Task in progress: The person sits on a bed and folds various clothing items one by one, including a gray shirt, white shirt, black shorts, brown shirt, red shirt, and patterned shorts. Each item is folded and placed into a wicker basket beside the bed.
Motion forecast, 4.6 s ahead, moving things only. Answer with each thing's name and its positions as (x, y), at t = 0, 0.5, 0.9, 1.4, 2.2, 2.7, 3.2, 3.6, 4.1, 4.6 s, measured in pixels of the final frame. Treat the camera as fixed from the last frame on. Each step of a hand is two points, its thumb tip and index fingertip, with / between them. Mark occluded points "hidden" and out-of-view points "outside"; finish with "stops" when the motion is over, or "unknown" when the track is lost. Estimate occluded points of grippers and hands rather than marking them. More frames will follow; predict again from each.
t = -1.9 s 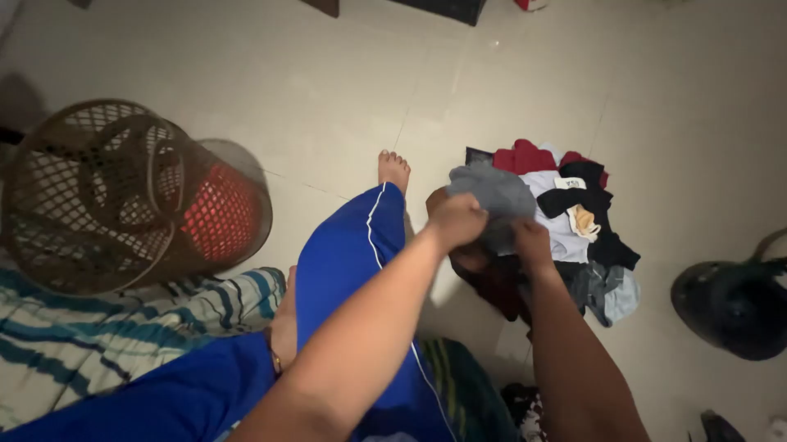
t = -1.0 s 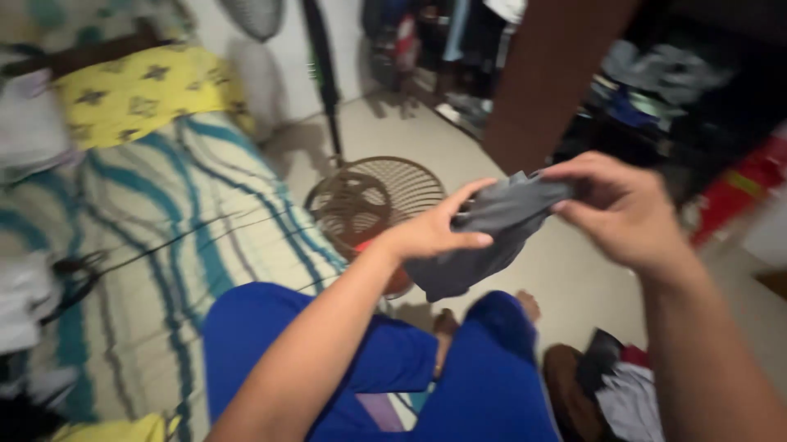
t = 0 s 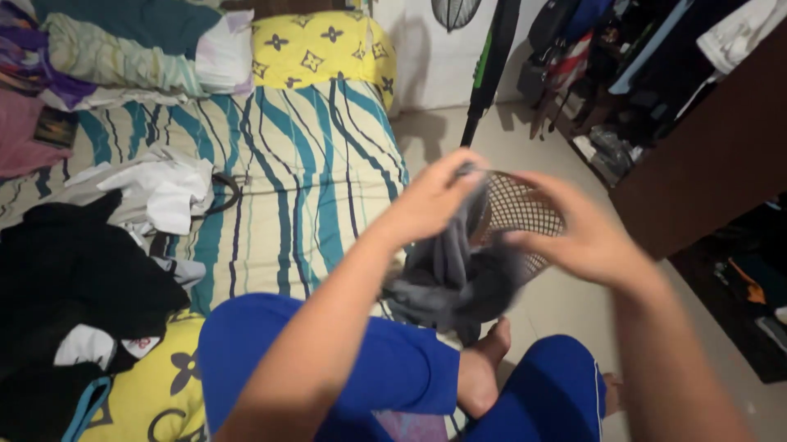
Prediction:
gray shirt: (457, 273) (496, 229) (426, 168) (404, 272) (408, 284) (393, 294) (403, 248) (435, 189) (414, 210) (425, 213)
left hand: (472, 176)/(477, 168) (414, 268)/(416, 262) (291, 183)/(290, 178) (377, 308)/(384, 245) (382, 268)/(385, 257) (325, 229)/(341, 242) (313, 206)/(323, 204) (292, 128)/(286, 100) (279, 158)/(277, 161) (257, 187)/(259, 186)
right hand: (509, 234)/(517, 183) (712, 65)/(673, 67) (616, 107)/(624, 89) (496, 236)/(496, 235) (461, 305)/(453, 279) (468, 274)/(452, 272) (502, 233)/(471, 225) (604, 117)/(585, 108) (558, 132)/(562, 135) (588, 151)/(579, 162)

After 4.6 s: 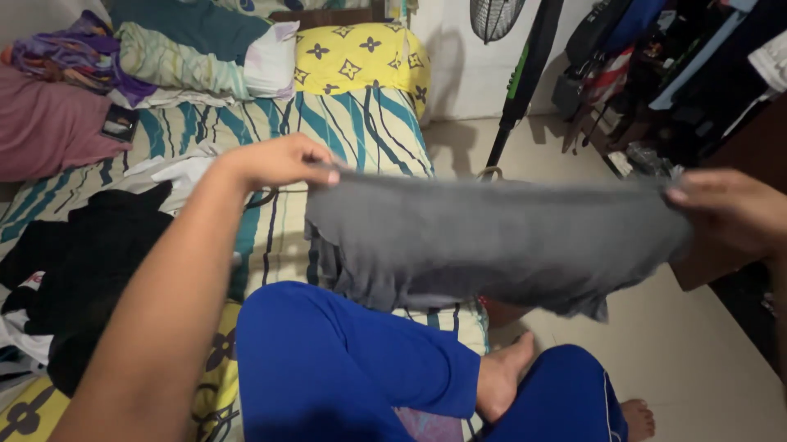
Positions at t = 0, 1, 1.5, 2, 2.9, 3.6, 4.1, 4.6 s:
gray shirt: (492, 239) (478, 250) (422, 277) (416, 267) (534, 246) (504, 280) stops
left hand: (334, 195)/(333, 193) (421, 214)/(422, 195) (372, 328)/(372, 314) (385, 246)/(352, 227) (496, 221)/(486, 200) (725, 406)/(724, 391) outside outside
right hand: (670, 194)/(657, 204) (537, 186)/(541, 175) (499, 331)/(481, 316) (440, 248)/(478, 249) (576, 242)/(608, 238) outside/(780, 440) outside outside

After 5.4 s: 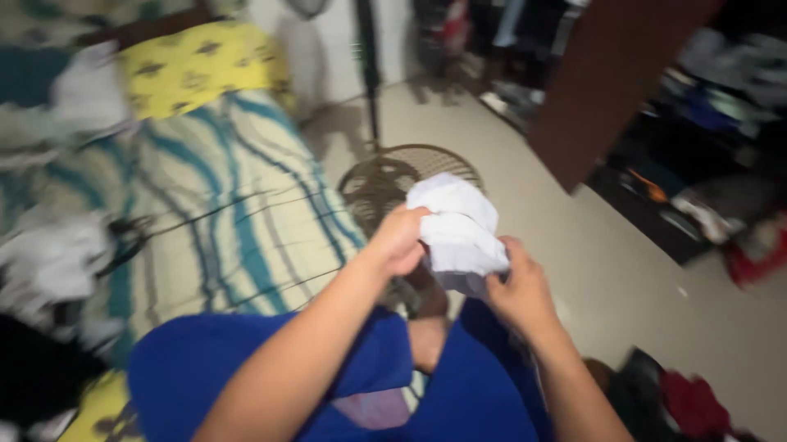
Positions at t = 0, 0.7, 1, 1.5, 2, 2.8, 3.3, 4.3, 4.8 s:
white shorts: (457, 231) (401, 290) (384, 246) (368, 288) (366, 253) (323, 274) (348, 263) (413, 249) (413, 249)
left hand: (437, 215)/(449, 204) (301, 281)/(307, 267) (231, 242)/(235, 231) (303, 229)/(313, 217) (272, 213)/(268, 193) (250, 300)/(241, 287) (297, 261)/(288, 248) (486, 223)/(474, 203) (643, 410)/(636, 410)
right hand: (486, 276)/(497, 236) (434, 258)/(411, 244) (455, 201)/(441, 197) (311, 252)/(298, 209) (334, 170)/(314, 140) (323, 271)/(312, 257) (342, 261)/(343, 243) (548, 230)/(558, 218) outside

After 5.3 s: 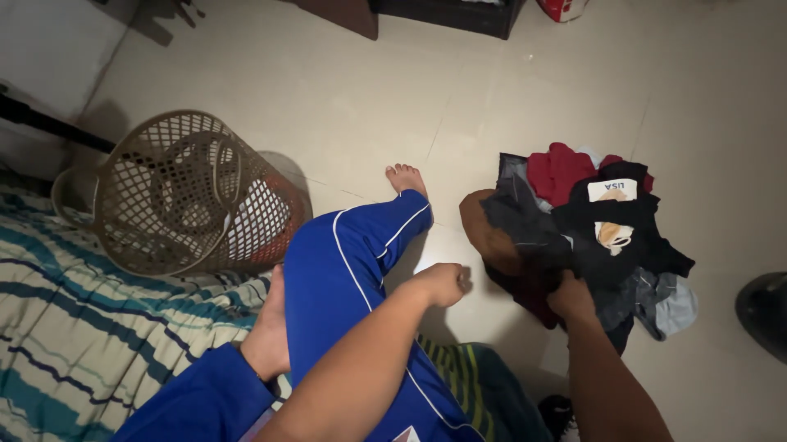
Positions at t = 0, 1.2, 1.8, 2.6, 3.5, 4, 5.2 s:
wide black lace-up belt: (563, 273) hidden outside outside outside outside outside
left hand: (465, 288)/(462, 281) outside outside outside outside outside (43, 392)/(24, 364)
right hand: (554, 295)/(558, 277) (179, 275)/(79, 243) outside outside outside (69, 247)/(71, 238) (111, 315)/(125, 300)

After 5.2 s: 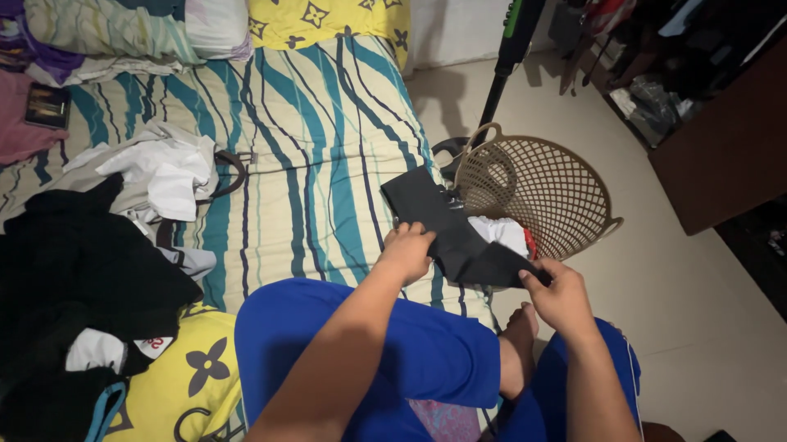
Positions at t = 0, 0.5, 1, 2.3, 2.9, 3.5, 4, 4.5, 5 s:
wide black lace-up belt: (453, 233) (453, 234) (429, 234) (433, 281) (417, 277) (435, 293) (437, 295) (419, 275) (448, 290)
left hand: (428, 261)/(432, 236) (414, 201)/(416, 189) (268, 151)/(256, 139) (415, 263)/(412, 253) (415, 223)/(415, 228) (447, 230)/(442, 243) (471, 285)/(466, 256) (396, 197)/(398, 192) (470, 269)/(478, 251)
right hand: (523, 275)/(529, 272) (526, 285)/(528, 238) (598, 252)/(617, 226) (554, 281)/(542, 271) (463, 293)/(477, 268) (477, 267)/(473, 261) (490, 256)/(493, 249) (507, 261)/(502, 254) (484, 265)/(486, 249)

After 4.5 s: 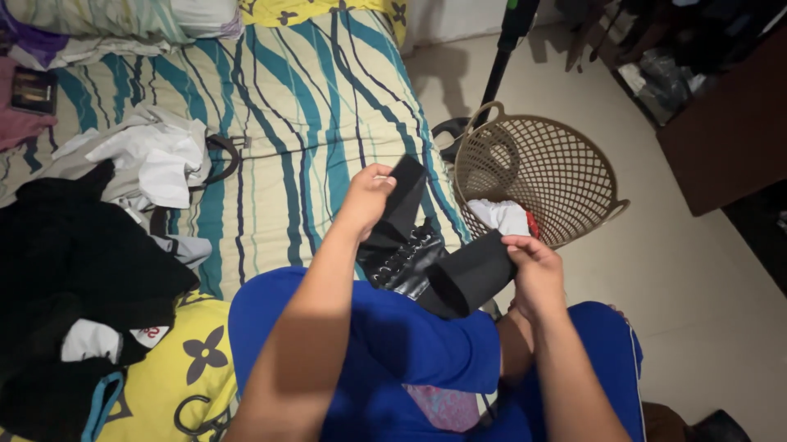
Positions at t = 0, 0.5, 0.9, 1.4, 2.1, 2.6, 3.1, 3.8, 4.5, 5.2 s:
wide black lace-up belt: (418, 262) (448, 278) (441, 266) (454, 264) (469, 259) (479, 231) (483, 237) (308, 166) hidden hidden
left hand: (395, 181)/(396, 176) (470, 256)/(479, 237) (439, 216)/(443, 215) (457, 227)/(468, 222) (468, 240)/(473, 220) (455, 218)/(458, 183) (455, 241)/(475, 200) (230, 157)/(228, 139) (751, 378)/(756, 363) outside
right hand: (510, 247)/(505, 240) (485, 251)/(488, 234) (494, 256)/(497, 240) (505, 245)/(503, 233) (513, 248)/(521, 231) (488, 249)/(495, 225) (515, 234)/(510, 227) (356, 179)/(355, 152) (707, 384)/(727, 373) outside

